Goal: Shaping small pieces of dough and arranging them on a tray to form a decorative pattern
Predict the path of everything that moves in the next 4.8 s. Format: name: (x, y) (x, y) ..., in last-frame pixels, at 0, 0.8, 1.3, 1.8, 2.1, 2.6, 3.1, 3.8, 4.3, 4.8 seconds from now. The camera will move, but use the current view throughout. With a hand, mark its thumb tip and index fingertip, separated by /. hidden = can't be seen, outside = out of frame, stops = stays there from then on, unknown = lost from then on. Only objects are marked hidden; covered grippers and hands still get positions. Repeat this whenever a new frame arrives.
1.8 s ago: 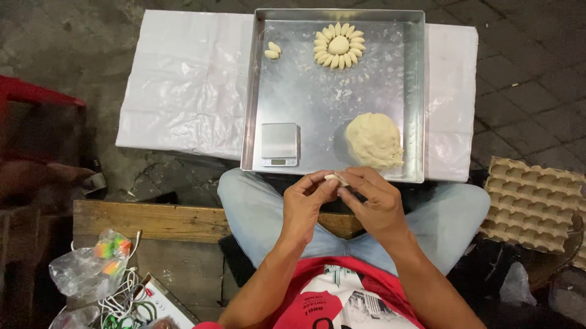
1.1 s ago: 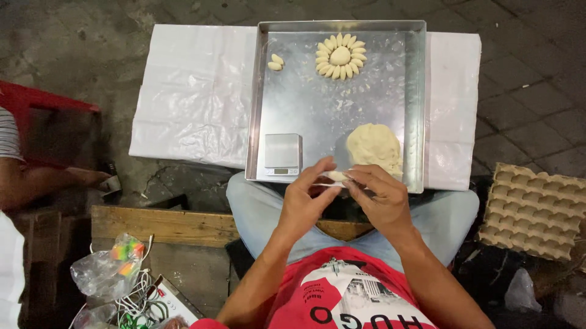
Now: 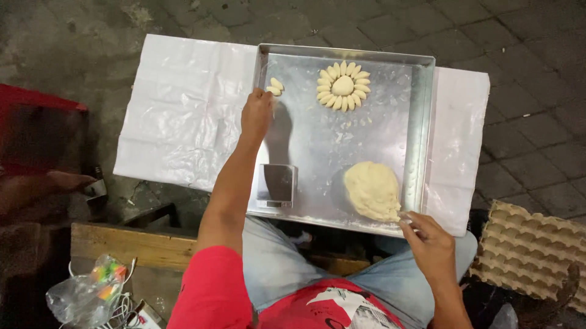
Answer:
small tapered dough piece: hidden hidden hidden hidden hidden (394, 226) (357, 223) (280, 186) stops
left hand: (268, 103)/(270, 101) (294, 115)/(275, 93) (360, 227)/(347, 192) (380, 242)/(387, 211) (380, 241)/(389, 213) (377, 238)/(372, 205) (354, 225)/(352, 217) (262, 191)/(258, 181) (320, 229)/(321, 221) (329, 232)/(329, 225)
right hand: (402, 225)/(403, 216) (398, 224)/(399, 213) (380, 214)/(394, 199) (385, 216)/(398, 206) (388, 219)/(396, 214) (404, 240)/(411, 228) (383, 251)/(400, 214) (396, 230)/(403, 221) (384, 216)/(399, 210) (375, 231)/(378, 227)

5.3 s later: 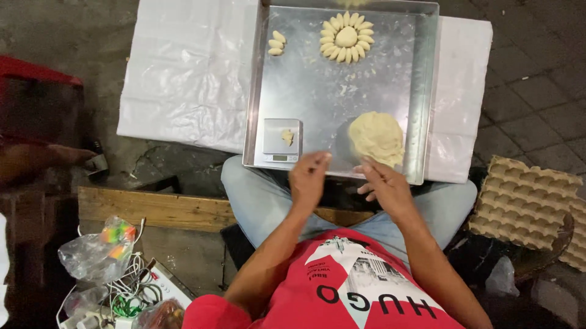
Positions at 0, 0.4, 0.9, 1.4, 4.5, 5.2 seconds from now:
small tapered dough piece: (287, 137) (290, 140) (348, 178) hidden hidden hidden
left hand: (330, 158)/(328, 154) (288, 141)/(284, 135) (342, 176)/(341, 165) (353, 178)/(362, 180) (355, 209)/(356, 156) (352, 203)/(355, 144)
right hand: (366, 167)/(363, 161) (366, 177)/(368, 170) (344, 184)/(346, 170) (354, 176)/(356, 142) (393, 177)/(389, 113) (399, 190)/(390, 123)

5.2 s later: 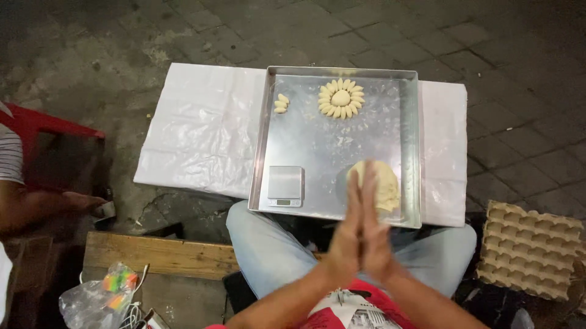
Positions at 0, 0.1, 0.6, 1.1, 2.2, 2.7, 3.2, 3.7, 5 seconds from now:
small tapered dough piece: hidden hidden hidden hidden hidden (369, 209) (353, 193) (309, 141) hidden
left hand: (349, 237)/(351, 186) (343, 227)/(350, 177) (357, 214)/(349, 167) (361, 222)/(365, 180) (370, 220)/(359, 186) (363, 191)/(346, 164) (352, 191)/(349, 187) (304, 138)/(305, 136) (334, 193)/(335, 181)
right hand: (389, 223)/(377, 168) (394, 218)/(383, 164) (395, 217)/(386, 164) (394, 220)/(382, 173) (403, 196)/(381, 164) (388, 163)/(341, 161) (407, 160)/(364, 149) (401, 164)/(407, 147) (348, 172)/(333, 150)

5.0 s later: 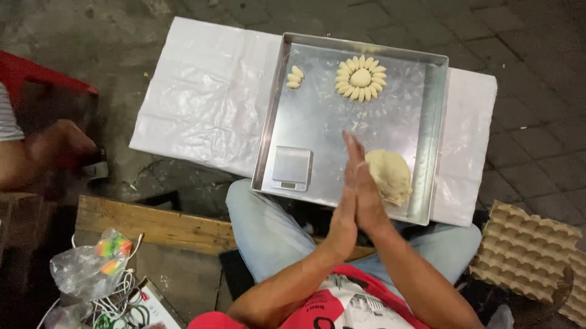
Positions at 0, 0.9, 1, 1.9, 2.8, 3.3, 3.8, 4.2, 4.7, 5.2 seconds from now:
small tapered dough piece: hidden (371, 199) (373, 205) (343, 190) (300, 59) (298, 65) (300, 67) (300, 67) (297, 70) (305, 65)
left hand: (351, 185)/(350, 170) (375, 205)/(363, 173) (378, 210)/(370, 183) (344, 191)/(342, 185) (302, 60)/(302, 57) (297, 63)/(295, 65) (302, 78)/(290, 67) (293, 70)/(289, 65) (286, 71)/(288, 72) (297, 72)/(300, 64)
right hand: (370, 164)/(354, 137) (406, 152)/(369, 140) (409, 153)/(370, 144) (351, 203)/(350, 189) (450, 154)/(465, 152) stops

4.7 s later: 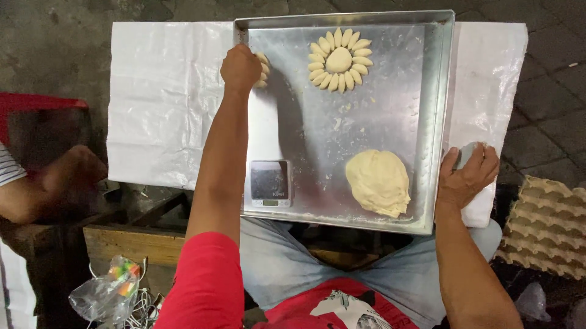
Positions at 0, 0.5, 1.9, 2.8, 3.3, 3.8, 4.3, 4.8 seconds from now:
small tapered dough piece: (261, 58) (262, 57) (256, 46) hidden hidden (348, 308) (332, 277) (319, 254)
left hand: (247, 62)/(251, 63) (254, 67)/(255, 57) (243, 37)/(250, 41) (366, 199)/(370, 175) (345, 281)/(333, 219) outside/(323, 250) (289, 303)/(285, 228) (302, 288)/(297, 229)
right hand: (458, 149)/(479, 144) (459, 149)/(479, 144) (458, 148)/(479, 143) (427, 174)/(409, 147) (351, 255)/(333, 207) (370, 300)/(350, 211) (326, 276)/(317, 202) (342, 215)/(340, 176)

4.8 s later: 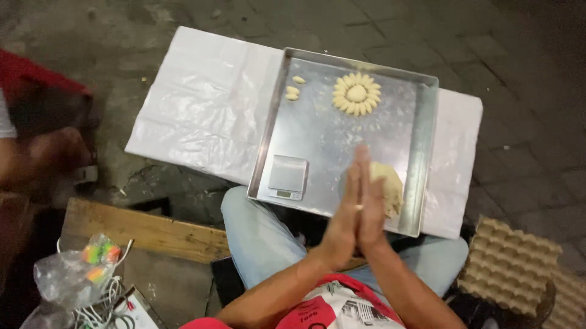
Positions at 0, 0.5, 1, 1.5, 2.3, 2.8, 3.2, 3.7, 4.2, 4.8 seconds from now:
small tapered dough piece: (359, 207) (375, 207) (389, 206) (365, 201) (357, 213) (365, 213) (360, 212) (338, 172) (320, 118) (306, 75)
left hand: (360, 212)/(353, 176) (392, 227)/(386, 186) (371, 199)/(375, 179) (367, 208)/(368, 199) (352, 222)/(350, 203) (353, 220)/(354, 205) (355, 225)/(352, 199) (339, 174)/(338, 166) (302, 77)/(304, 79) (305, 70)/(305, 73)
right hand: (378, 181)/(375, 157) (389, 190)/(369, 169) (411, 173)/(367, 158) (399, 188)/(373, 176) (367, 220)/(372, 207) (375, 218)/(381, 208) (368, 218)/(375, 208) (398, 176)/(402, 176) (445, 169)/(453, 164) (445, 168)/(456, 162)

